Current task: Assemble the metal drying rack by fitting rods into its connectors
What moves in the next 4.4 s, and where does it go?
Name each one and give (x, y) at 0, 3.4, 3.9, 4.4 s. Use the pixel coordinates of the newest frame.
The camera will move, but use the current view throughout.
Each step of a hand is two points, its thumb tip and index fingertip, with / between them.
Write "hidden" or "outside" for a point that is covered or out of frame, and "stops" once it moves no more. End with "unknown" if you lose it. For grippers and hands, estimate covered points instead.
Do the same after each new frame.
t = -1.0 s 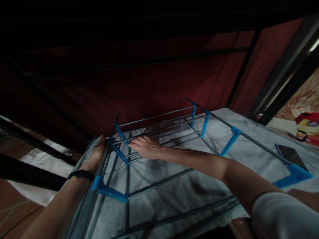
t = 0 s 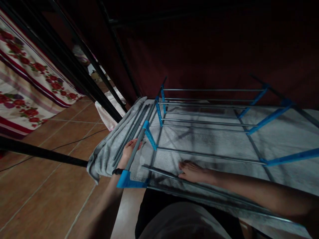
long silver metal rod: (204, 187) (229, 147) (228, 147) (232, 142)
right hand: (180, 177)/(179, 170) (192, 142)/(186, 136) (197, 143)/(187, 136) (196, 139)/(186, 133)

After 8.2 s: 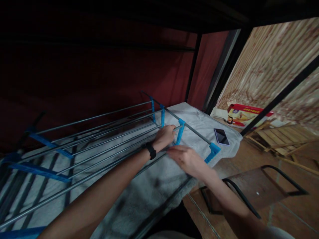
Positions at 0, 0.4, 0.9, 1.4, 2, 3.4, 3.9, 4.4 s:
long silver metal rod: (112, 165) (113, 165) (113, 165) (114, 164) (114, 164) (136, 154) (132, 156) (123, 160)
left hand: (175, 132)/(176, 131) (175, 132)/(177, 133) (176, 132)/(177, 132) (175, 131)/(176, 133) (175, 131)/(176, 134) (162, 141)/(165, 139) (162, 141)/(165, 140) (159, 142)/(163, 135)
right hand: (171, 155)/(166, 153) (190, 132)/(189, 126) (186, 129)/(181, 125) (183, 130)/(183, 129) (182, 131)/(183, 129) unknown

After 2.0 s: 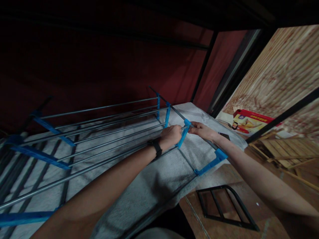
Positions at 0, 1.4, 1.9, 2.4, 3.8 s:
long silver metal rod: (115, 157) (138, 149) (134, 152) (124, 155) (119, 160)
left hand: (180, 131)/(180, 134) (166, 140)/(169, 138) (166, 140)/(168, 139) (163, 140)/(167, 133) (133, 137)/(133, 131)

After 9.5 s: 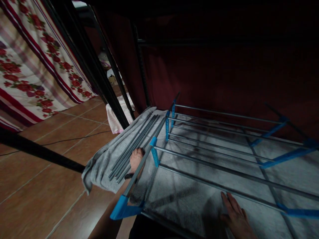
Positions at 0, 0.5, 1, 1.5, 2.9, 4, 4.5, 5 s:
long silver metal rod: (134, 144) (134, 144) (134, 144) (133, 144) (127, 145) hidden (185, 193) (198, 183)
left hand: (141, 154)/(141, 151) (141, 153)/(141, 151) (141, 153)/(140, 151) (131, 150)/(127, 148) (126, 152)/(127, 154) unknown
right hand: (226, 216)/(222, 197) (227, 216)/(222, 197) (226, 215)/(222, 197) (227, 215)/(221, 196) (224, 213)/(222, 195) (230, 213)/(226, 198) (251, 212)/(245, 202) (245, 199)/(236, 185)

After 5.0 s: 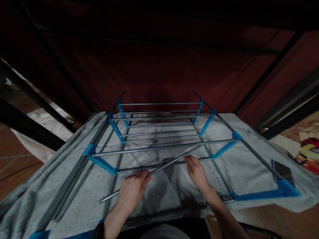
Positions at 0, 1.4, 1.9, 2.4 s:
long silver metal rod: (156, 171) (166, 166) (168, 168) (165, 180)
left hand: (148, 178)/(148, 178) (141, 171)/(147, 167) (144, 176)/(148, 171) (145, 182)/(148, 177)
right hand: (190, 164)/(184, 158) (178, 162)/(176, 162) (179, 166)/(176, 165) (178, 179)/(174, 178)

